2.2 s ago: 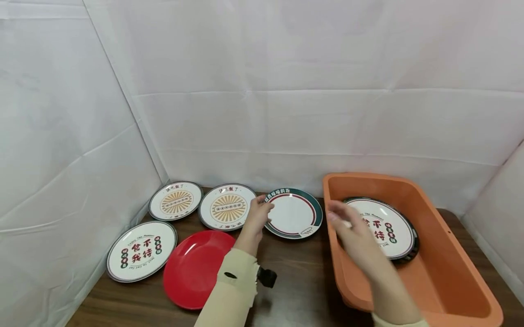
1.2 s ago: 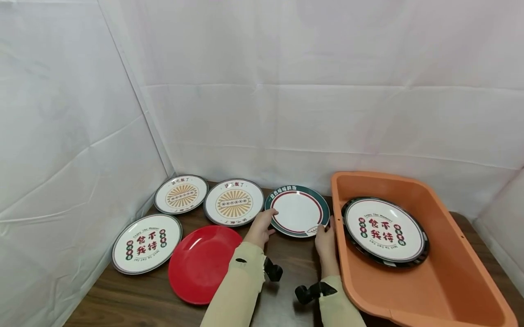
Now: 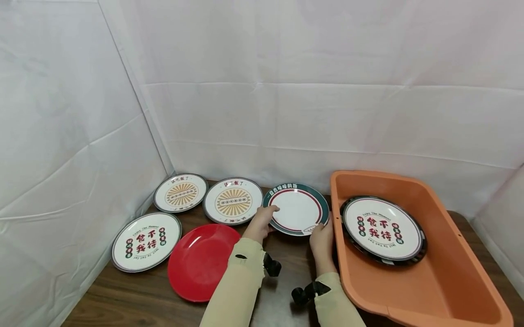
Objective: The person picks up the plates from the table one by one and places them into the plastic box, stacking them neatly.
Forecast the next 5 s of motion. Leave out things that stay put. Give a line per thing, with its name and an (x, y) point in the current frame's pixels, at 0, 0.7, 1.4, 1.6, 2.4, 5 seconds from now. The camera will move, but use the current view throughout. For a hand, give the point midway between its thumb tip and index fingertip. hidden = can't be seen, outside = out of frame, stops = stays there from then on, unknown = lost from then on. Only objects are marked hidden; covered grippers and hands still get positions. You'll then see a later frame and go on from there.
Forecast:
white plate with green rim: (296, 209) (287, 201) (293, 191) (302, 195) (344, 205) (390, 208)
left hand: (272, 206) (258, 195) (260, 182) (268, 181) (305, 188) (352, 199)
right hand: (328, 215) (322, 208) (336, 197) (345, 198) (388, 194) (430, 209)

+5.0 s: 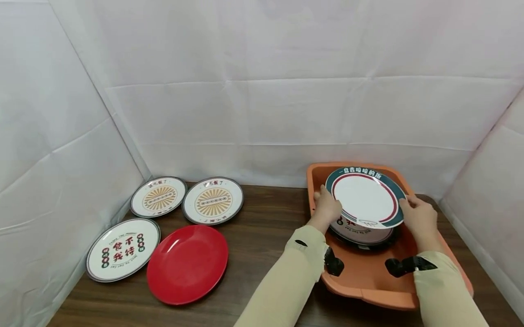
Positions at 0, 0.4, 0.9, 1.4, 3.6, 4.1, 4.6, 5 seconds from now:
white plate with green rim: (365, 197) (362, 204) (360, 212) (359, 214) (352, 214) (352, 214) (323, 216) (307, 216)
orange plastic box: (382, 238) (382, 238) (382, 238) (382, 238) (382, 238) (364, 236) (337, 237) (318, 236)
left hand: (329, 191) (333, 199) (338, 211) (338, 213) (349, 267) (329, 284) (294, 283) (273, 283)
right hand: (402, 195) (395, 204) (392, 214) (391, 219) (444, 240) unknown

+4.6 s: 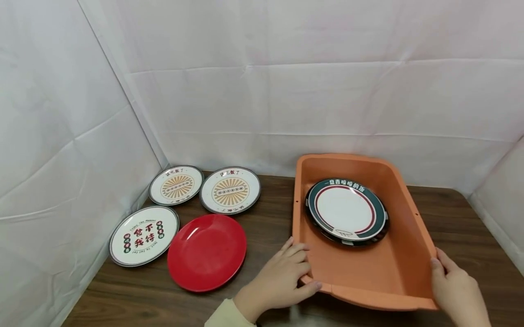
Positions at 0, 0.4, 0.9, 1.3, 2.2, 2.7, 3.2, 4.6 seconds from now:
white plate with green rim: (346, 210) (330, 209) (319, 207) (314, 205) stops
orange plastic box: (360, 232) (341, 230) (326, 226) (321, 224) stops
left hand: (316, 277) (295, 276) (281, 270) (277, 267) (279, 262) (279, 256) (202, 229) (186, 252)
right hand: (431, 248) (409, 244) unknown

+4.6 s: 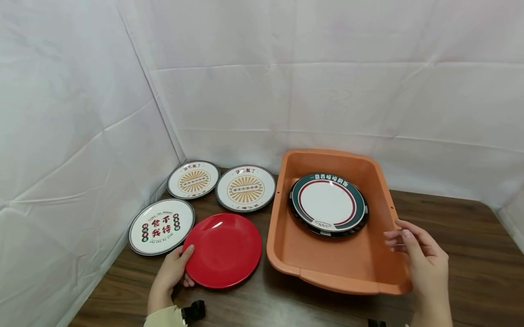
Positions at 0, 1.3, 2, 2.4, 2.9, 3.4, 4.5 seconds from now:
red plate: (222, 250) (287, 213) (323, 231) (331, 235) (332, 234) (338, 221) (335, 171)
left hand: (200, 246) (254, 210) (285, 215) (292, 220) (294, 213) (296, 206) (296, 161)
right hand: (399, 222) (389, 222) (373, 226) (373, 225) (372, 223) (380, 209) (372, 166)

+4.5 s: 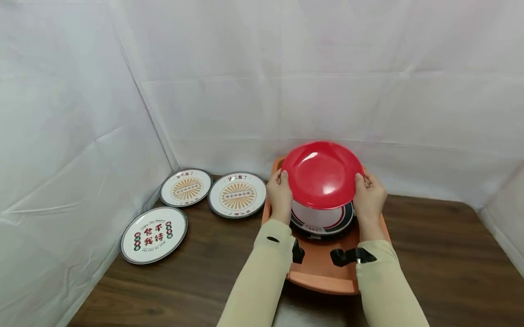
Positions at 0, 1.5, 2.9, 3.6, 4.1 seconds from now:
red plate: (323, 175) (319, 198) (319, 205) stops
left hand: (286, 167) (288, 189) (293, 194) (295, 189) unknown
right hand: (358, 170) (349, 201) (348, 210) (343, 200) unknown

